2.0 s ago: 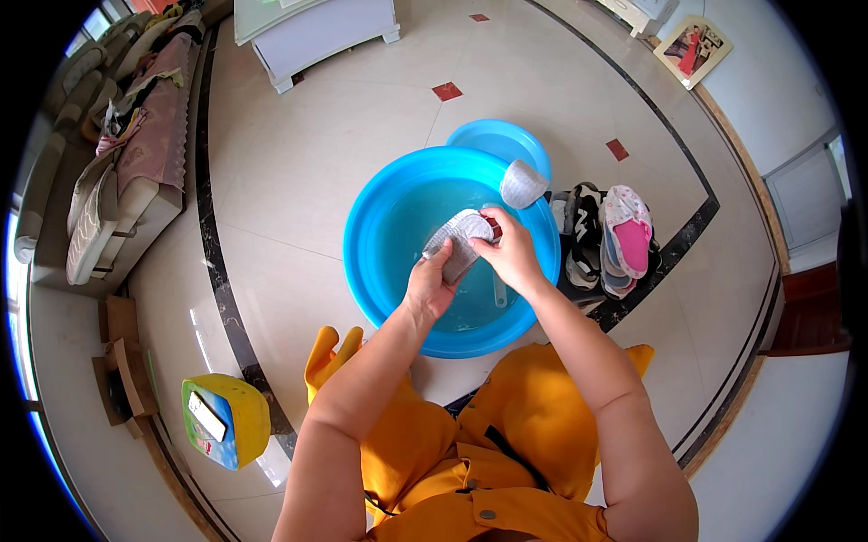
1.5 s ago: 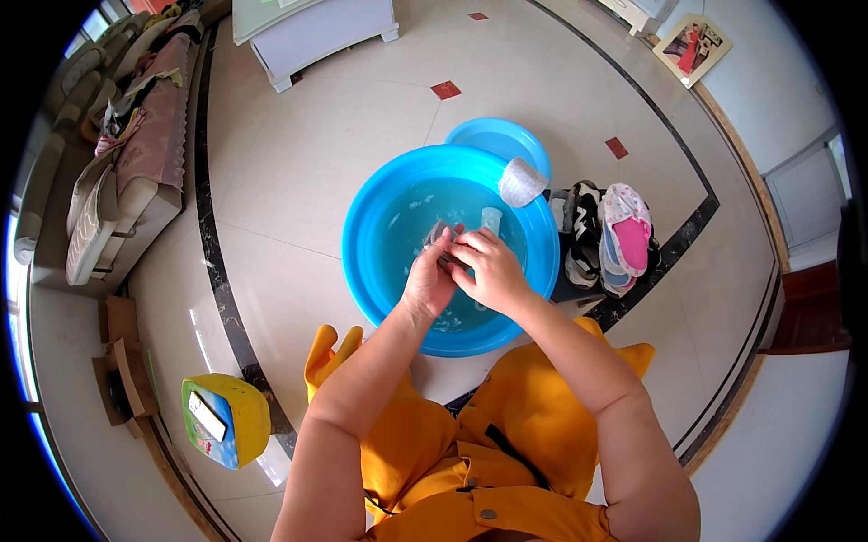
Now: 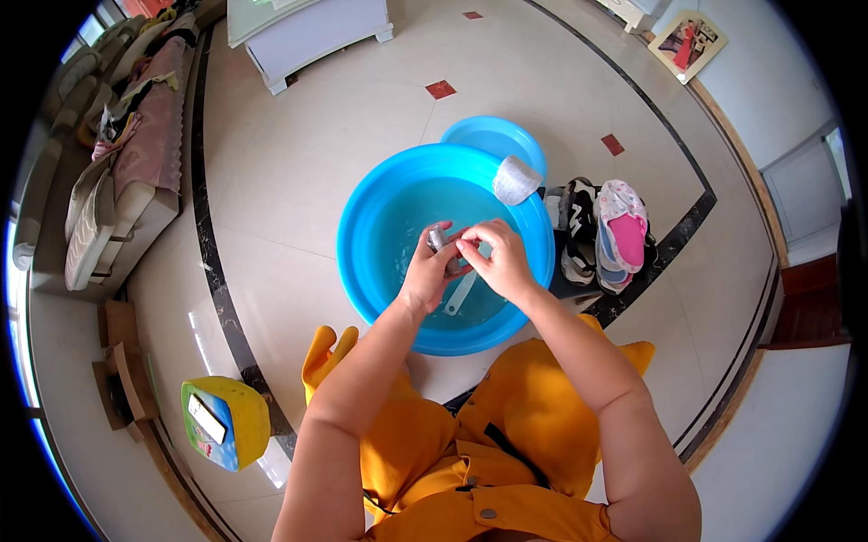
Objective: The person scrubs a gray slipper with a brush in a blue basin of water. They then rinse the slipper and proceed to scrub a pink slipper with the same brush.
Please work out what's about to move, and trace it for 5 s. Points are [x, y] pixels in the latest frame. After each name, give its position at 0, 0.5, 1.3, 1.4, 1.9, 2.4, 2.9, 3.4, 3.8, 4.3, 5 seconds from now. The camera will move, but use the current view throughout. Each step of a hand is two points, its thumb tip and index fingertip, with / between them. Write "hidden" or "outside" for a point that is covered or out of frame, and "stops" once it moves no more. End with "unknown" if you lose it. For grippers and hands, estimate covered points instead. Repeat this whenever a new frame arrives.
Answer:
small light gray cloth item: [445, 245] [461, 251] [465, 240] [468, 239] [466, 238] [465, 245] [470, 241] [468, 243] [470, 243] [459, 244] [464, 219]
left hand: [457, 240]/[448, 223] [474, 268]/[454, 218] [467, 251]/[452, 249] [468, 252]/[452, 251] [473, 251]/[454, 244] [459, 233]/[458, 249] [457, 234]/[463, 246] [457, 229]/[459, 253] [459, 230]/[460, 254] [439, 223]/[457, 235] [427, 219]/[448, 232]
right hand: [461, 250]/[460, 239] [458, 258]/[449, 244] [463, 235]/[465, 234] [463, 236]/[467, 235] [462, 235]/[464, 232] [464, 231]/[472, 231] [455, 232]/[471, 260] [465, 226]/[469, 254] [467, 229]/[470, 253] [463, 226]/[470, 231] [486, 214]/[484, 206]

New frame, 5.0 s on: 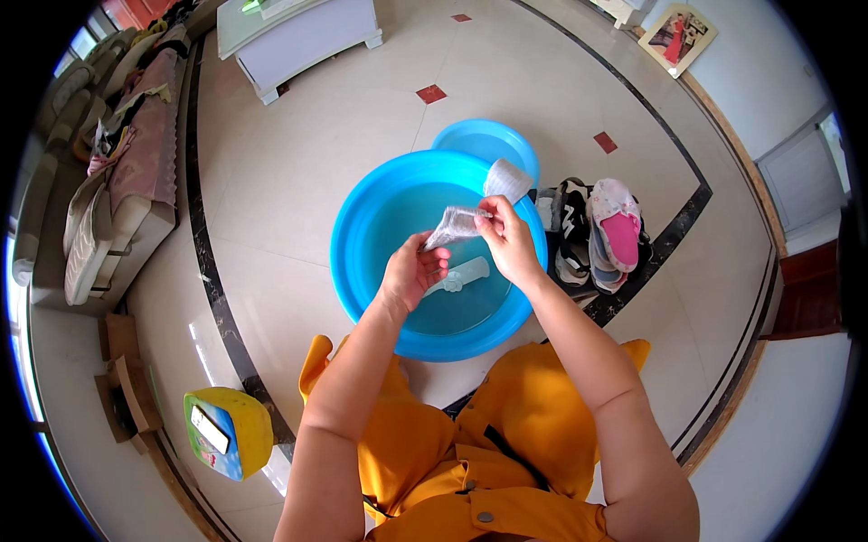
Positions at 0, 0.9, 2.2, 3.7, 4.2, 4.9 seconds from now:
small light gray cloth item: [456, 225] [518, 174] [512, 183] stops
pink and white floral slipper: [616, 222] [616, 222] [616, 222] [605, 216] [610, 206] [518, 188]
blue-gray slipper: [601, 260] [601, 260] [601, 260] [583, 260] [586, 255] [501, 258]
left hand: [419, 225]/[441, 238] [478, 254]/[476, 233] [484, 266]/[487, 237] [591, 225]/[581, 217] [593, 219]/[582, 204] [490, 213]/[480, 191]
right hand: [478, 218]/[476, 210] [518, 183]/[534, 168] [490, 225]/[490, 208] [603, 215]/[620, 200] [611, 202]/[634, 186] [531, 186]/[533, 167]

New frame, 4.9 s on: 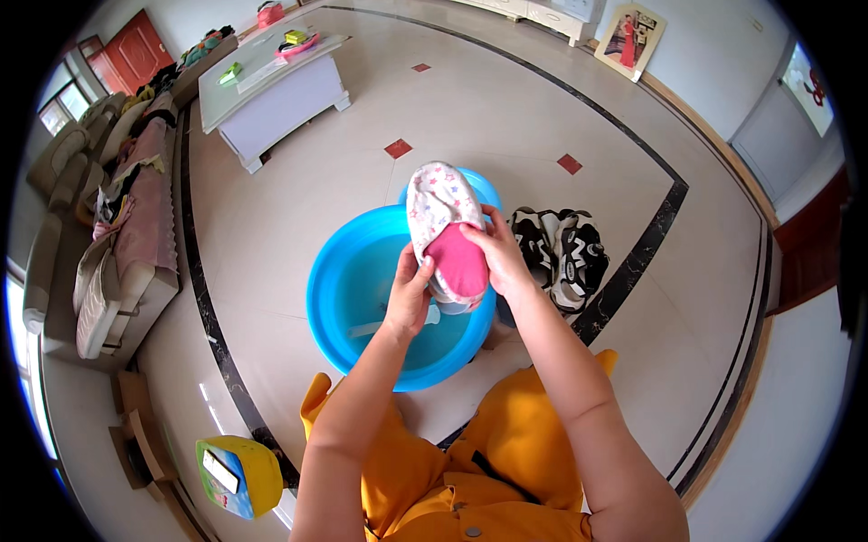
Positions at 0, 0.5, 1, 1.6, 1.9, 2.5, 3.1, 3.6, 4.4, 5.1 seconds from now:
pink and white floral slipper: [448, 230] [386, 257] [381, 255] [361, 272] [369, 269] [385, 266] [356, 278] stops
pink and white floral slipper: hidden hidden [436, 304] [396, 239] hidden hidden hidden hidden hidden hidden
blue-gray slipper: [446, 294] [400, 304] [363, 295] [361, 297] [363, 297] [382, 297] [377, 293] [383, 290] [379, 284] [379, 279]
blue-gray slipper: hidden [387, 327] [354, 304] [354, 309] [358, 311] hidden hidden [375, 320] stops
left hand: [431, 256]/[425, 237] [381, 280]/[382, 270] [345, 285]/[345, 280] [348, 289]/[347, 280] [351, 291]/[350, 283] [373, 300]/[360, 289] [357, 284]/[367, 283] [351, 282]/[374, 274] [380, 297]/[373, 285] [378, 297]/[377, 287]
right hand: [464, 225]/[469, 207] [432, 242]/[429, 229] [428, 250]/[431, 222] [423, 266]/[411, 244] [414, 288]/[401, 275] [424, 303]/[415, 295] [408, 297]/[401, 279] [398, 287]/[400, 282] [409, 334]/[409, 320] [428, 333]/[420, 324]

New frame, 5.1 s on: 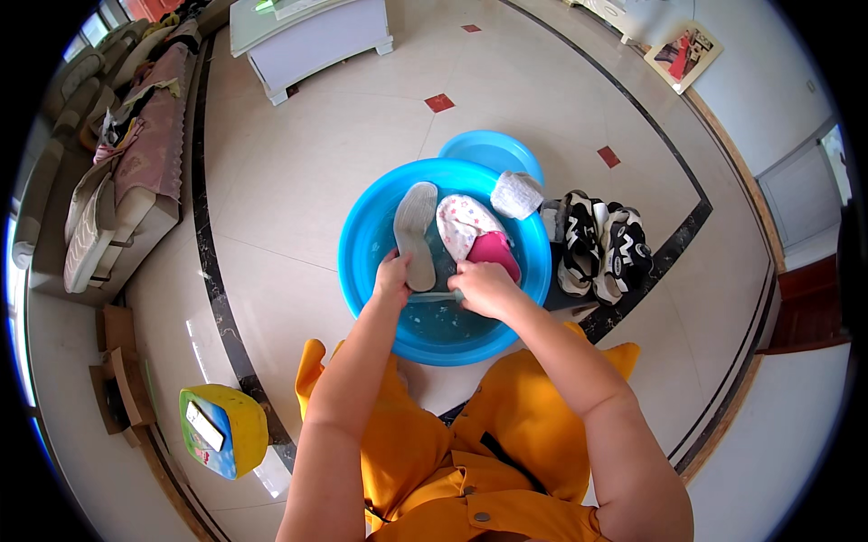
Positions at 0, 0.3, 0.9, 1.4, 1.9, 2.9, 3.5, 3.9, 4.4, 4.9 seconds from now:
pale green scrub brush: [450, 295] [452, 271] [444, 253] [440, 248] [429, 258] [425, 270] [429, 248] [421, 263] [380, 281] [386, 273]
left hand: [411, 254]/[409, 243] [428, 261]/[427, 249] [438, 268]/[437, 253] [419, 272]/[420, 258] [408, 260]/[421, 253] [384, 249]/[423, 231] [414, 264]/[420, 256] [400, 257]/[421, 248] [379, 245]/[423, 221] [389, 247]/[428, 224]
right hand: [463, 302]/[455, 290] [463, 257]/[452, 248] [439, 269]/[441, 243] [454, 260]/[451, 221] [453, 273]/[436, 254] [438, 290]/[421, 266] [448, 267]/[427, 244] [439, 275]/[425, 249] [439, 291]/[429, 266] [437, 276]/[426, 250]

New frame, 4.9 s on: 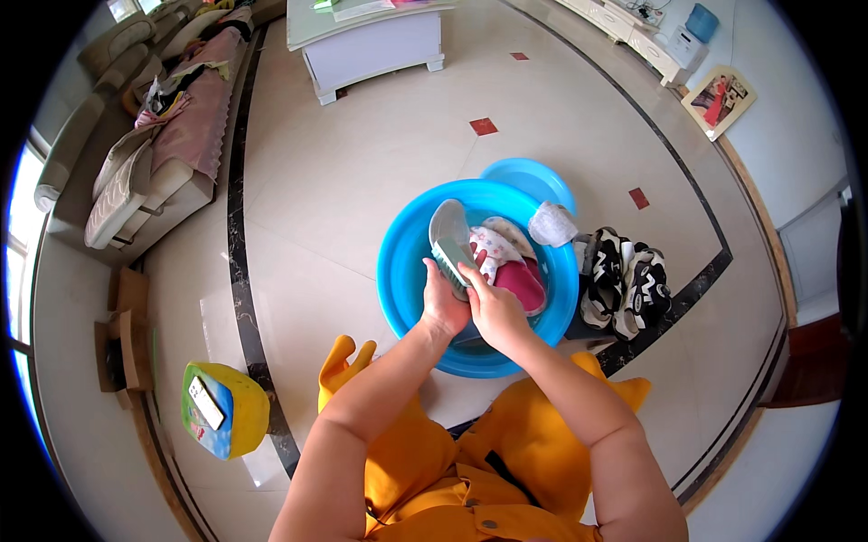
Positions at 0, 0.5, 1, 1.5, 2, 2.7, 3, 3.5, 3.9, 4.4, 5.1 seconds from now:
blue-gray slipper: [450, 245] [442, 247] [446, 249] [444, 251] [432, 250] [442, 251] [441, 249] [437, 246] [440, 259] [426, 256] [440, 252]
pale green scrub brush: [456, 271] [459, 267] [460, 274] [478, 259] [471, 282] [465, 263] [463, 270] [455, 272] [452, 268] [466, 267] [451, 276]
left hand: [427, 257]/[465, 241] [434, 257]/[456, 240] [426, 259]/[462, 242] [429, 260]/[455, 249] [415, 258]/[439, 246] [432, 259]/[454, 245] [423, 254]/[457, 241] [418, 258]/[453, 240] [430, 270]/[461, 260] [420, 263]/[435, 260] [412, 258]/[452, 244]
right hand: [470, 291]/[463, 265] [479, 290]/[475, 262] [478, 303]/[468, 275] [489, 285]/[486, 256] [487, 301]/[476, 285] [485, 290]/[481, 262] [483, 300]/[477, 271] [477, 308]/[466, 280] [472, 291]/[462, 267] [484, 297]/[472, 273] [468, 313]/[460, 282]

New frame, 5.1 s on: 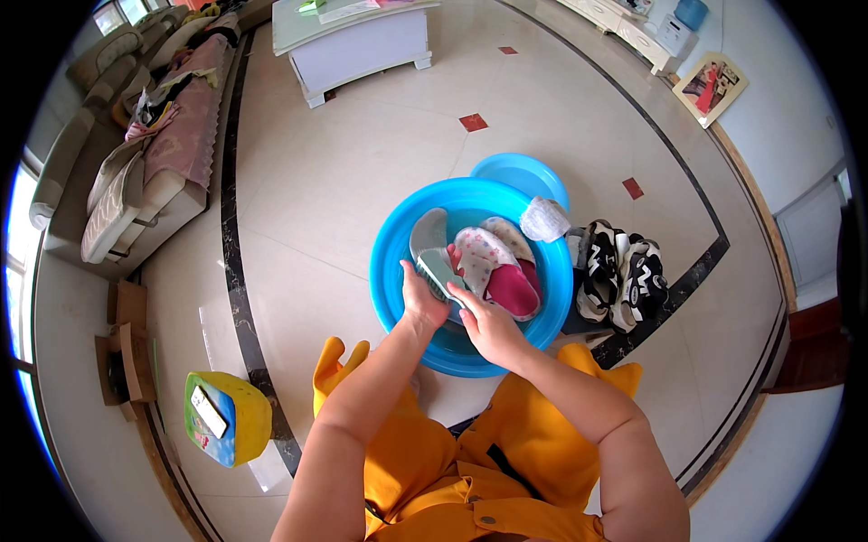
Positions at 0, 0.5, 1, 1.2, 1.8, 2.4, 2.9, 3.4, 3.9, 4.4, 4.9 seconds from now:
blue-gray slipper: [431, 252] [434, 253] [428, 253] [430, 253] [436, 260] [430, 258] [432, 261] [436, 262] [430, 256] [436, 262] [449, 270]
pale green scrub brush: [443, 276] [445, 270] [440, 271] [441, 272] [443, 264] [456, 261] [459, 273] [465, 261] [450, 272] [451, 261] [464, 249]
left hand: [404, 260]/[444, 244] [414, 262]/[450, 248] [406, 252]/[439, 239] [404, 254]/[440, 238] [418, 265]/[449, 256] [429, 279]/[433, 270] [427, 274]/[448, 266] [432, 261]/[450, 253] [418, 261]/[447, 246] [431, 264]/[455, 254] [445, 273]/[469, 268]
right hand: [462, 313]/[452, 282] [466, 301]/[453, 271] [467, 304]/[456, 273] [463, 313]/[452, 281] [465, 296]/[452, 265] [471, 286]/[464, 260] [476, 302]/[465, 279] [483, 289]/[475, 259] [474, 311]/[459, 282] [475, 299]/[461, 267] [481, 277]/[473, 252]

